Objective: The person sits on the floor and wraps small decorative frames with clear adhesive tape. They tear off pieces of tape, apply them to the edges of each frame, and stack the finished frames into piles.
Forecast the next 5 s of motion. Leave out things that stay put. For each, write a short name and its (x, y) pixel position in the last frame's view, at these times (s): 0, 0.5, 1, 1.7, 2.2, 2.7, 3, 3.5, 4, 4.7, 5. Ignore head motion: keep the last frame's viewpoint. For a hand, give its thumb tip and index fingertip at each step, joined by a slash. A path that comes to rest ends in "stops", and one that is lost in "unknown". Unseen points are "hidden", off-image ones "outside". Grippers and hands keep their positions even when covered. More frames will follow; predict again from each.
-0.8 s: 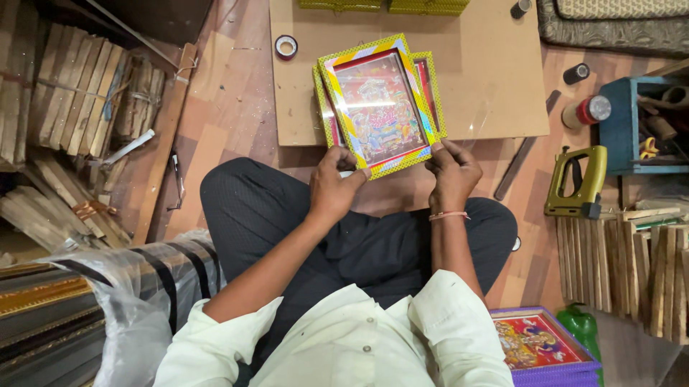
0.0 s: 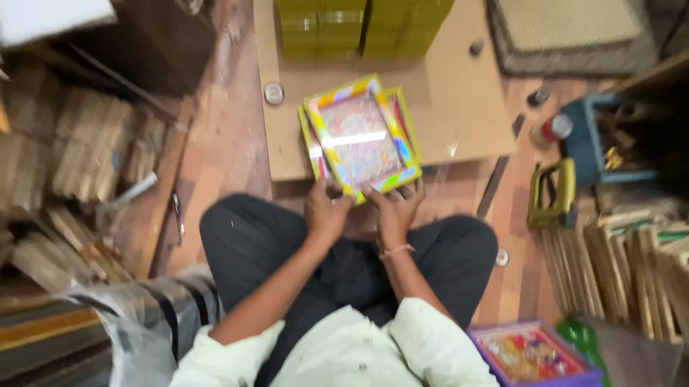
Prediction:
yellow holographic-bordered picture frame: (361, 138) (363, 132) (363, 134) (366, 134) (366, 134) (367, 135) (365, 135) (366, 136) (366, 136) (366, 135) (377, 134)
small tape roll: hidden hidden hidden hidden hidden hidden hidden (325, 163) (274, 132) stops
left hand: (349, 200)/(337, 194) (354, 181)/(336, 177) (352, 184)/(336, 177) (350, 191)/(344, 186) (348, 192)/(346, 186) (349, 193)/(347, 186) (348, 192)/(346, 186) (329, 167)/(325, 156) (287, 125)/(265, 109) (339, 177)/(337, 172) (327, 157)/(325, 152)
right hand: (375, 192)/(406, 186) (443, 146)/(446, 153) (451, 146)/(451, 145) (370, 207)/(374, 181) (363, 206)/(365, 179) (364, 207)/(364, 179) (363, 206)/(364, 179) (405, 192)/(408, 176) (441, 148)/(450, 141) (412, 168)/(409, 170) (451, 166)/(435, 155)

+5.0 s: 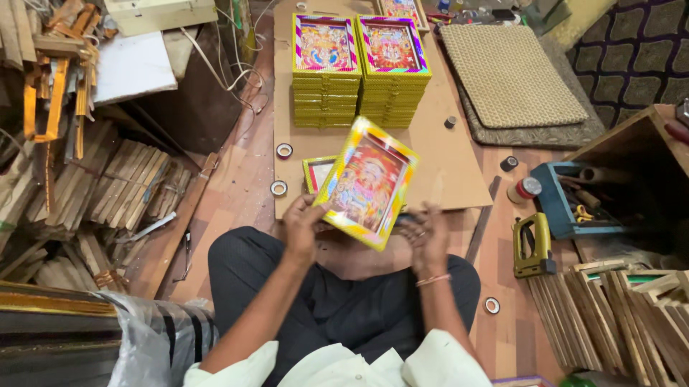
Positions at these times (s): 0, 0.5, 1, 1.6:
yellow holographic-bordered picture frame: (366, 183) (344, 162) (323, 31) (325, 41)
left hand: (324, 202)/(322, 199) (260, 165)/(282, 171) (276, 194)/(282, 195) (276, 184)/(278, 186)
right hand: (432, 214)/(419, 206) (397, 161)/(386, 157) (338, 44)/(334, 43) (489, 312)/(491, 308)

